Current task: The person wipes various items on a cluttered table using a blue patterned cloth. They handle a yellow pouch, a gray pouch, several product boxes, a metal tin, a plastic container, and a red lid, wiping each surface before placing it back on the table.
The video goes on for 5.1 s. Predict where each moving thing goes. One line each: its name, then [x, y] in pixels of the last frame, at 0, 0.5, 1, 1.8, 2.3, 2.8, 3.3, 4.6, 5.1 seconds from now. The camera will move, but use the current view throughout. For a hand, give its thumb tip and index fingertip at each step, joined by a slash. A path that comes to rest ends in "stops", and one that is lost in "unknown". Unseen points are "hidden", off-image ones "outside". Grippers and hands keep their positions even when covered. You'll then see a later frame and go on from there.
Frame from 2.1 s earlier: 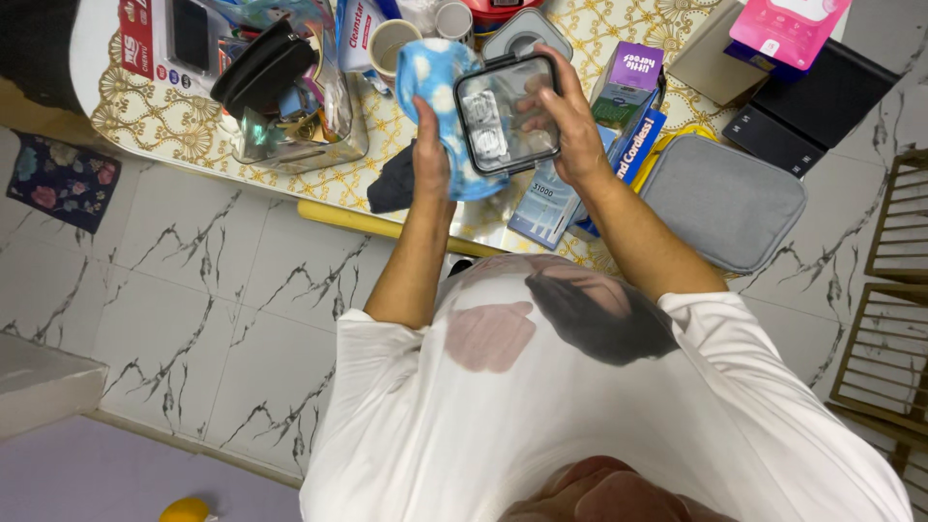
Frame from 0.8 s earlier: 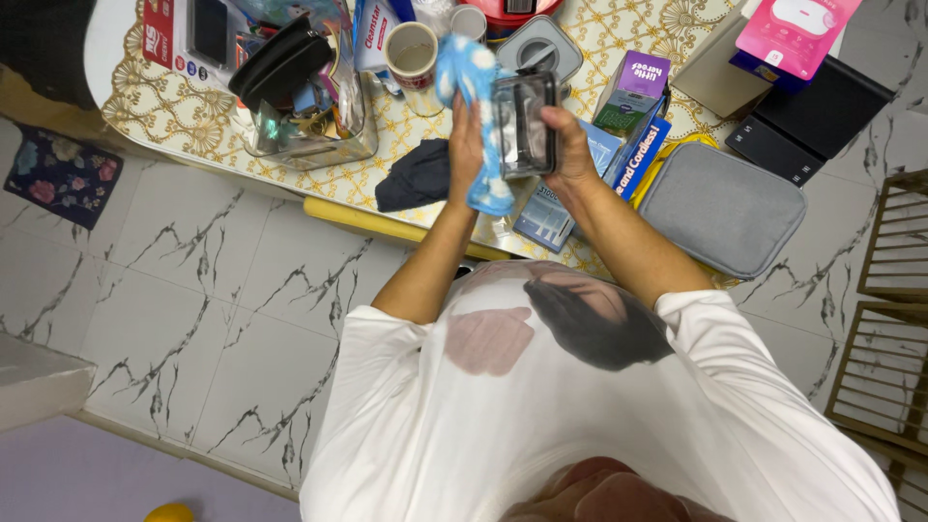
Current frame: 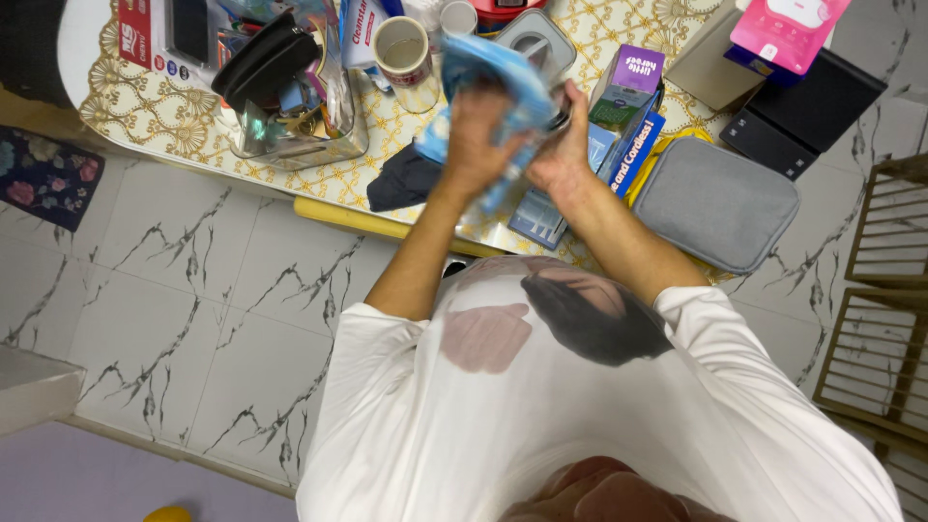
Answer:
blue polka-dot cloth: [490, 94] [470, 107] [472, 141] [460, 100] [482, 96] [461, 175] [476, 162] stops
clear container with black-rimmed lid: [548, 116] [516, 122] [508, 105] [507, 136] [513, 160] [525, 137] [540, 41] [570, 40] [595, 46]
clear container with gray lid: [539, 46] [539, 46] [539, 46] [539, 46] [539, 46] [539, 46] [539, 46] [539, 46] [605, 58]
left hand: [501, 115]/[486, 92] [468, 102]/[472, 81] [484, 116]/[486, 98] [424, 82]/[458, 73] [483, 105]/[497, 105] [451, 128]/[426, 121] [513, 30]/[508, 11] [507, 83]/[506, 95] [552, 84]/[559, 94]
right hand: [583, 81]/[522, 86] [502, 154]/[537, 61] [515, 131]/[559, 38] [534, 126]/[528, 85] [523, 157]/[539, 79] [540, 128]/[545, 89] [608, 25]/[614, 18] [593, 50]/[624, 18] [605, 69]/[612, 41]

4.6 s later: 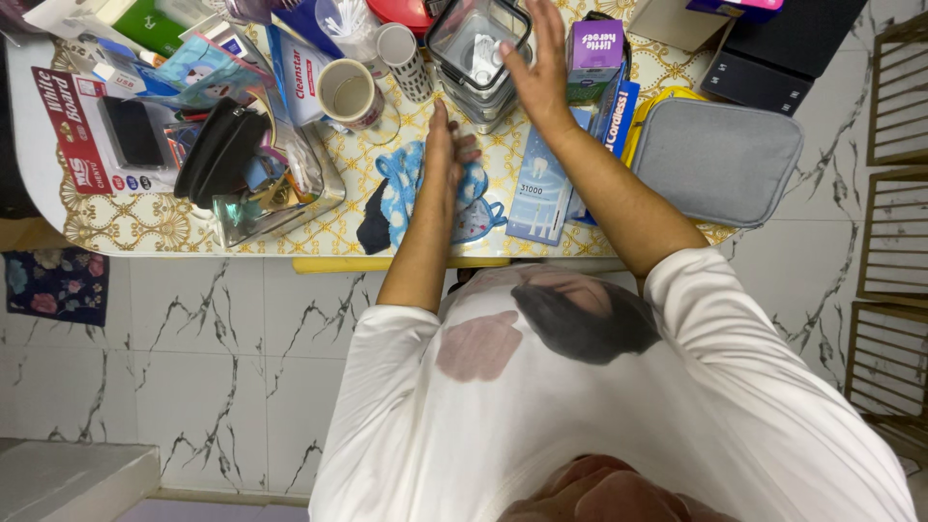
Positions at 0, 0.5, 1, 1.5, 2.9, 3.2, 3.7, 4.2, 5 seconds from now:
clear container with black-rimmed lid: [478, 41] [506, 36] [523, 14] outside stops
clear container with gray lid: [483, 99] [504, 83] [509, 64] [516, 41] stops
small tape roll: hidden [427, 80] [427, 80] [429, 62] [608, 41] [580, 31] stops
white cup with black pattern: [403, 61] [403, 61] [403, 61] [403, 61] [403, 61] [403, 61] [391, 54] [449, 64] [451, 69]
left hand: [434, 100]/[441, 105] [482, 81]/[495, 84] [452, 123]/[441, 109] [425, 190]/[412, 173] [515, 115]/[519, 106] [408, 142]/[405, 133] [373, 181]/[369, 172] [364, 140]/[333, 117] [400, 113]/[332, 99]
right hand: [502, 49]/[524, 3] [523, 60]/[520, 29] [466, 60]/[465, 44] [430, 71]/[437, 60] [600, 56]/[617, 31] [490, 86]/[496, 60] [392, 71]/[389, 51] [447, 80]/[451, 69] [447, 79]/[455, 67]

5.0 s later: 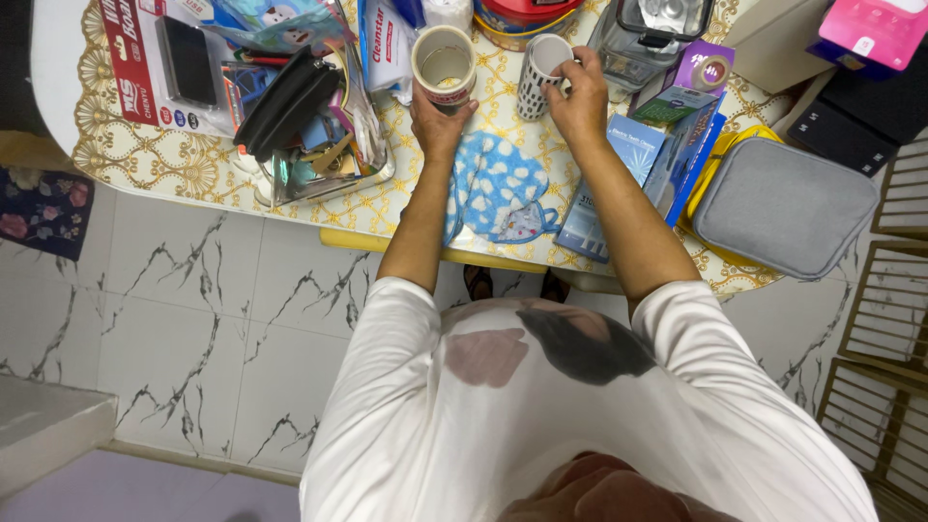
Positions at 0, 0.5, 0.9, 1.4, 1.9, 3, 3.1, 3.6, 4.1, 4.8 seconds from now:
blue polka-dot cloth: [497, 188] [497, 188] [497, 188] [497, 188] [497, 188] [497, 188] [497, 188] [468, 169] [534, 176] [517, 172]
white cup with black pattern: [542, 75] [458, 23] [453, 36] [478, 58] [569, 84] stops
cream printed mug: [444, 67] [445, 76] [449, 77] [469, 84] [563, 90] stops
small red and black box: outside outside outside outside outside [524, 45] [515, 110] [523, 186] [541, 209] [519, 210]
left hand: [476, 106]/[413, 74] [475, 105]/[417, 70] [477, 110]/[430, 72] [493, 128]/[448, 53] [552, 141]/[549, 69] [523, 71]/[511, 32] [522, 139]/[509, 100] [472, 190]/[474, 169] [541, 190]/[529, 161] [484, 162]/[507, 165]
right hand: [543, 85]/[554, 76] [465, 38]/[478, 19] [464, 58]/[477, 36] [494, 82]/[497, 62] [567, 118]/[572, 102] [553, 107]/[549, 85] [537, 115]/[531, 97] [537, 167]/[528, 158] [539, 170]/[530, 162] [533, 183]/[521, 179]

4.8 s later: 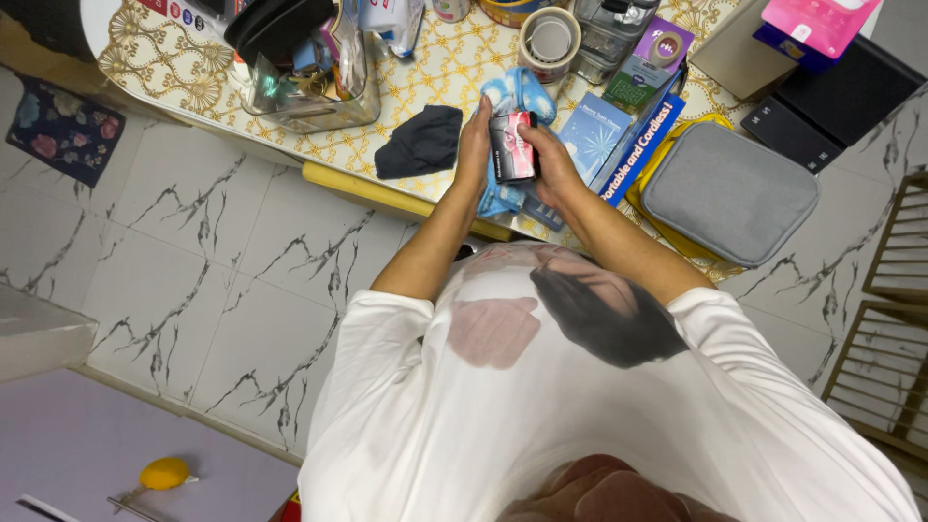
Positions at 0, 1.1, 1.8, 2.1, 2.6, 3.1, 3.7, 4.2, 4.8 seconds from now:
blue polka-dot cloth: [513, 104] [495, 138] [486, 165] [508, 157] stops
small red and black box: [512, 146] [513, 138] [537, 130] [522, 136] [580, 114] [514, 73] [526, 65] stops
clear cup of white floss picks: hidden hidden hidden hidden hidden hidden outside outside [499, 2]
round jar of cotton swabs: [450, 7] [450, 7] [450, 7] [450, 7] [450, 7] [450, 7] outside outside [484, 43]
left hand: [485, 99]/[507, 112] [497, 101]/[501, 106] [494, 112]/[491, 96] [517, 138]/[519, 125] [569, 124]/[561, 110] [508, 83]/[495, 76] outside outside [502, 53]/[465, 15]
right hand: [528, 122]/[518, 122] [531, 116]/[527, 120] [557, 107]/[552, 116] [546, 115]/[541, 122] [608, 126]/[615, 122] [550, 119]/[559, 105] [523, 113]/[527, 97] [525, 103]/[529, 88] [495, 55]/[548, 2]

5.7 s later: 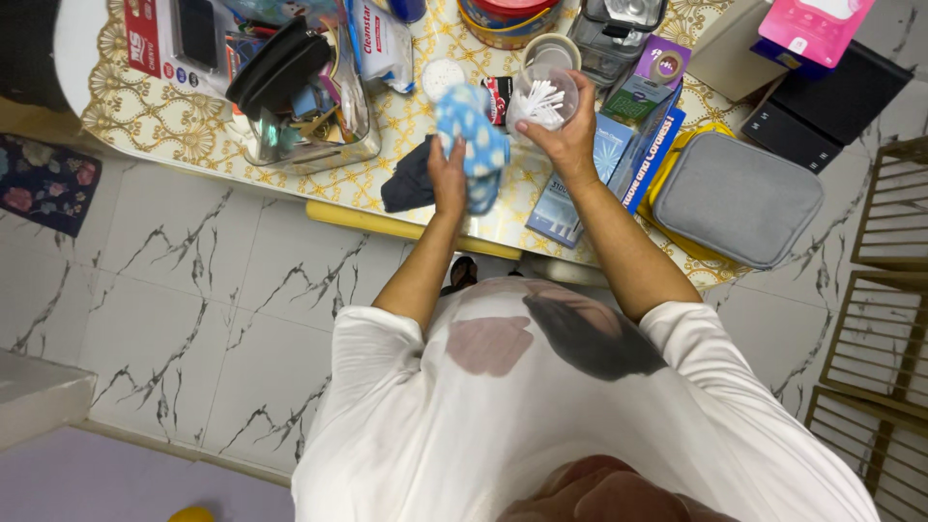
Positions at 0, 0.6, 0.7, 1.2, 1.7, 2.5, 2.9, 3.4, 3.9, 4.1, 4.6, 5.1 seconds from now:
blue polka-dot cloth: [473, 142] [495, 125] [499, 131] [492, 156] [479, 155] [426, 149] [410, 148] [390, 84] [419, 147] [414, 183] [430, 142] [433, 171]
clear cup of white floss picks: [542, 101] [531, 115] [528, 131] [520, 154] [504, 171] [545, 136] stops
round jar of cotton swabs: [442, 78] [442, 78] [442, 78] [442, 78] [442, 78] [442, 78] [449, 64] [447, 105] [444, 158] [435, 155] [460, 147] [459, 172]
left hand: [469, 143]/[466, 132] [489, 121]/[501, 106] [489, 117]/[511, 107] [494, 137]/[512, 131] [483, 142]/[501, 143] [412, 140]/[411, 130] [402, 144]/[409, 136] [428, 129]/[423, 106] [439, 105]/[454, 107] [419, 117]/[444, 117] [432, 133]/[448, 123] [435, 131]/[445, 139]
right hand: [515, 126]/[555, 74] [514, 160]/[554, 84] [510, 171]/[542, 92] [504, 190]/[529, 115] [484, 202]/[502, 139] [513, 157]/[543, 105] [449, 101]/[461, 35] [430, 134]/[439, 75] [441, 190]/[459, 105] [449, 191]/[442, 111] [451, 184]/[460, 105] [477, 201]/[455, 133]

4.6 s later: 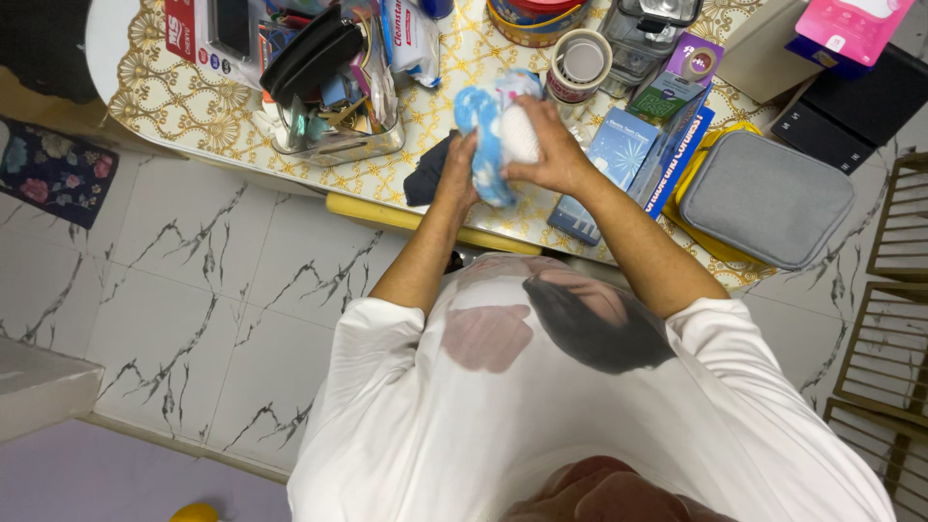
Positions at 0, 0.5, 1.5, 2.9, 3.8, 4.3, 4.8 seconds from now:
blue polka-dot cloth: [483, 133] [477, 164] [447, 153] [433, 138] [501, 46] [456, 145] [479, 88]
round jar of cotton swabs: [519, 136] [517, 161] [569, 143] hidden hidden hidden hidden
blue and white Cleanstar pouch: [410, 36] [410, 36] [410, 36] outside [549, 61] [516, 96] [515, 95]
left hand: [477, 127]/[492, 118] [477, 126]/[484, 135] [423, 121]/[445, 136] [426, 130]/[430, 122] [527, 109]/[514, 87] [459, 96]/[471, 79] [486, 125]/[489, 96]
right hand: [501, 175]/[513, 97] [524, 193]/[508, 124] [551, 183]/[574, 118] [428, 37]/[438, 1] [558, 86]/[535, 70] [557, 78]/[536, 73] [525, 98]/[505, 88]

